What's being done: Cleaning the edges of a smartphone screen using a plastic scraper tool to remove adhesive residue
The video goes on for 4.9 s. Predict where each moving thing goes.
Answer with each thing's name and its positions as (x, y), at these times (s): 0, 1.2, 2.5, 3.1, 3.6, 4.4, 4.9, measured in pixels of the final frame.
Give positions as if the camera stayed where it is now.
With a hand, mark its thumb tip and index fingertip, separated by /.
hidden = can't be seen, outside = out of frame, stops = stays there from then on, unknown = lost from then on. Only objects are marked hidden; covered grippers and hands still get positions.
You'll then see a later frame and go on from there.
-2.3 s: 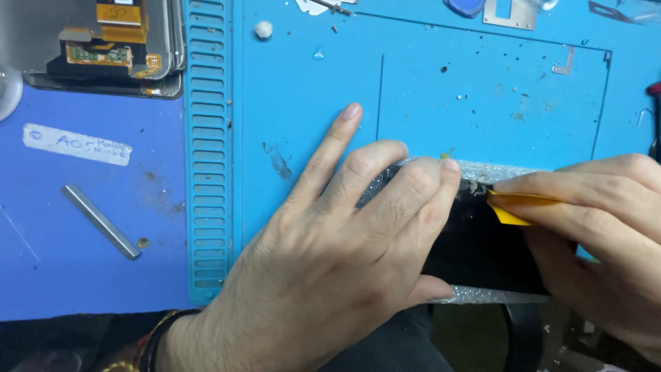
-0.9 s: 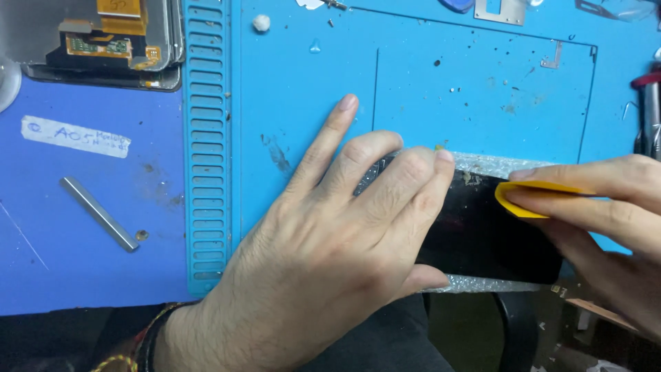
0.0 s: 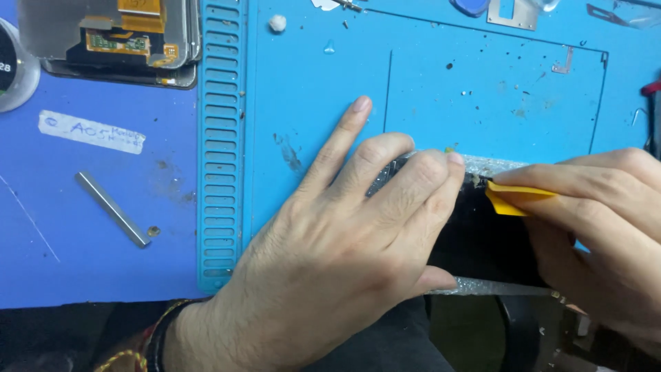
left hand: (436, 288)/(452, 154) (446, 290)/(451, 152) (440, 290)/(450, 156) (438, 289)/(452, 157) (441, 293)/(452, 156) (444, 290)/(454, 154) (453, 289)/(453, 161)
right hand: (522, 212)/(506, 187) (519, 216)/(506, 193) (503, 210)/(501, 191) (507, 210)/(506, 187) (500, 212)/(501, 193) (500, 194)/(503, 189) (511, 201)/(508, 191)

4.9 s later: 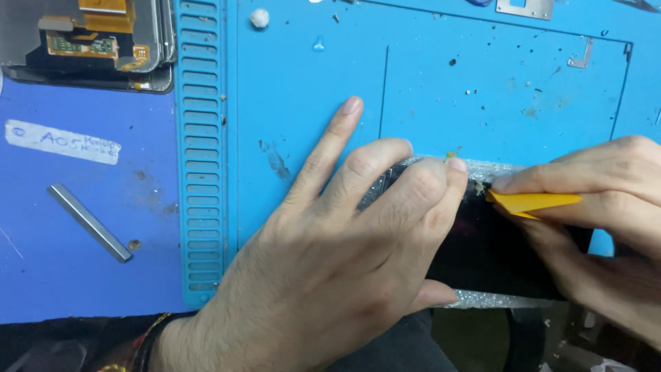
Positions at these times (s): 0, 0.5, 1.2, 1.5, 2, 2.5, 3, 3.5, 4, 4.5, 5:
yellow plastic scraper: (527, 204) (537, 205) (525, 204) (520, 207) (518, 205) (527, 203) (528, 211) (568, 208) (523, 204) (516, 203) (515, 204)
left hand: (451, 303)/(452, 172) (451, 303)/(448, 172) (449, 299)/(447, 163) (445, 302)/(448, 163) (438, 299)/(448, 163) (444, 303)/(451, 165) (438, 304)/(454, 166) (446, 305)/(463, 168) (465, 298)/(463, 166) (465, 299)/(460, 162) (462, 305)/(470, 167)
right hand: (516, 211)/(513, 201) (528, 219)/(518, 190) (512, 220)/(511, 201) (514, 227)/(512, 199) (506, 217)/(509, 201) (511, 212)/(514, 199) (521, 225)/(520, 214) (554, 227)/(552, 200) (520, 222)/(508, 196) (518, 228)/(499, 200) (515, 213)/(505, 202)

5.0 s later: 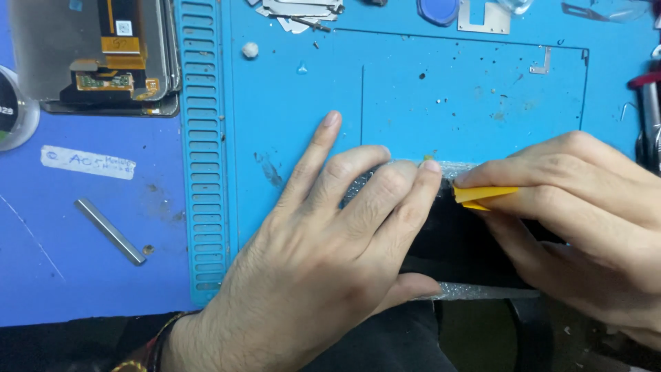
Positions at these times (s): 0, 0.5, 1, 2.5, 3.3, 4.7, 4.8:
yellow plastic scraper: (479, 195) (483, 193) (501, 195) (486, 201) (477, 193) (474, 197) (488, 203)
left hand: (441, 292)/(432, 163) (439, 291)/(432, 163) (423, 296)/(423, 167) (433, 294)/(422, 163) (421, 297)/(423, 165) (425, 291)/(416, 166) (426, 294)/(414, 170)
right hand: (480, 203)/(470, 194) (486, 207)/(479, 196) (500, 216)/(489, 197) (485, 212)/(478, 199) (475, 199)/(468, 191) (474, 218)/(465, 195) (483, 212)/(479, 196)

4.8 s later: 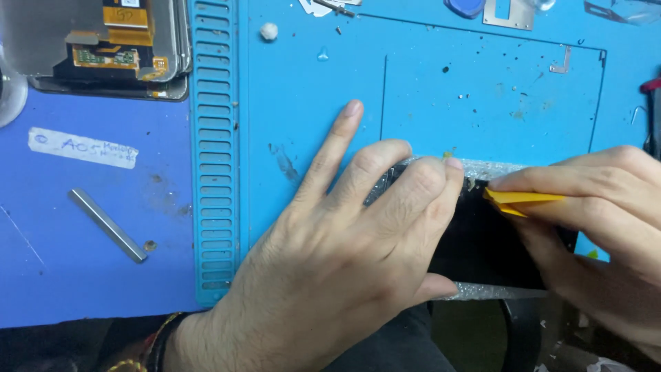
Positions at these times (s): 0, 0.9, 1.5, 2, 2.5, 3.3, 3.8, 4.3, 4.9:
yellow plastic scraper: (515, 200) (515, 198) (507, 188) (507, 194) (499, 193) (496, 188) (495, 185) (498, 191) (502, 193)
left hand: (447, 292)/(448, 164) (437, 294)/(452, 159) (446, 300)/(464, 145) (444, 309)/(468, 142) (454, 304)/(470, 141) (449, 302)/(471, 139) (448, 303)/(473, 139) (448, 303)/(473, 135) (449, 300)/(477, 136)
right hand: (509, 209)/(507, 194) (509, 219)/(507, 195) (498, 196)/(493, 180) (502, 197)/(495, 188) (503, 206)/(491, 184) (498, 207)/(481, 179) (492, 189)/(480, 180) (494, 210)/(484, 188) (495, 210)/(490, 188)

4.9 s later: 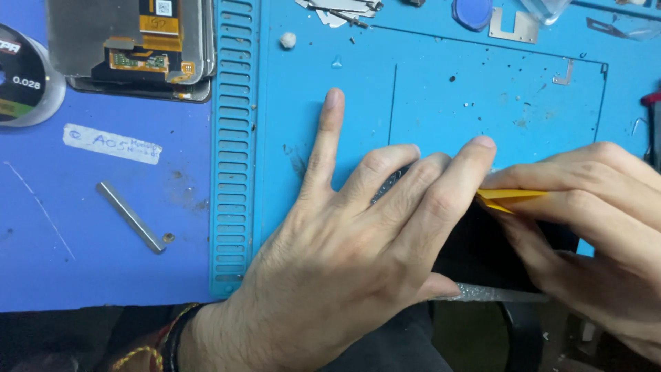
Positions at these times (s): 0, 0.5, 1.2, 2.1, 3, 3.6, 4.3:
yellow plastic scraper: (504, 197) (497, 194) (511, 196) (493, 192) (496, 193) (507, 192) (500, 185)
left hand: (451, 300)/(481, 142) (455, 299)/(483, 142) (453, 303)/(491, 143) (458, 302)/(491, 143) (454, 302)/(492, 144) (464, 304)/(489, 142) (462, 298)/(487, 142)
right hand: (497, 213)/(493, 192) (490, 208)/(487, 194) (506, 209)/(506, 198) (488, 207)/(485, 196) (494, 202)/(488, 195) (499, 202)/(491, 184) (484, 196)/(487, 188)

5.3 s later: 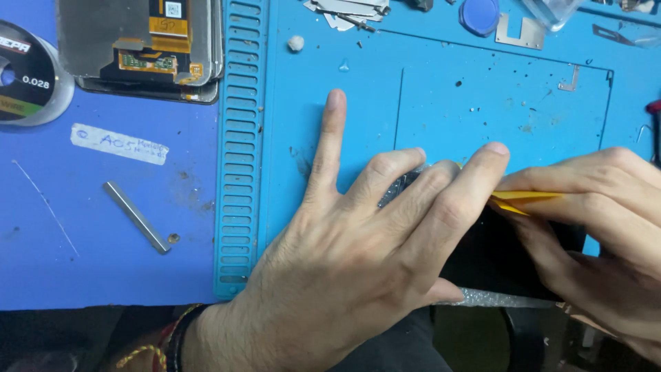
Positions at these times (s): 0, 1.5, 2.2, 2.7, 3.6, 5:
yellow plastic scraper: (518, 199) (527, 242) (569, 243) (547, 188) (511, 209) (493, 202)
left hand: (465, 303)/(497, 151) outside/(514, 183) outside/(533, 165) (465, 291)/(547, 130) (462, 300)/(472, 157) (490, 298)/(458, 155)
right hand: (511, 209)/(506, 194) (534, 268)/(508, 242) (580, 264)/(559, 248) (543, 189)/(539, 192) (493, 219)/(495, 209) (466, 217)/(466, 201)

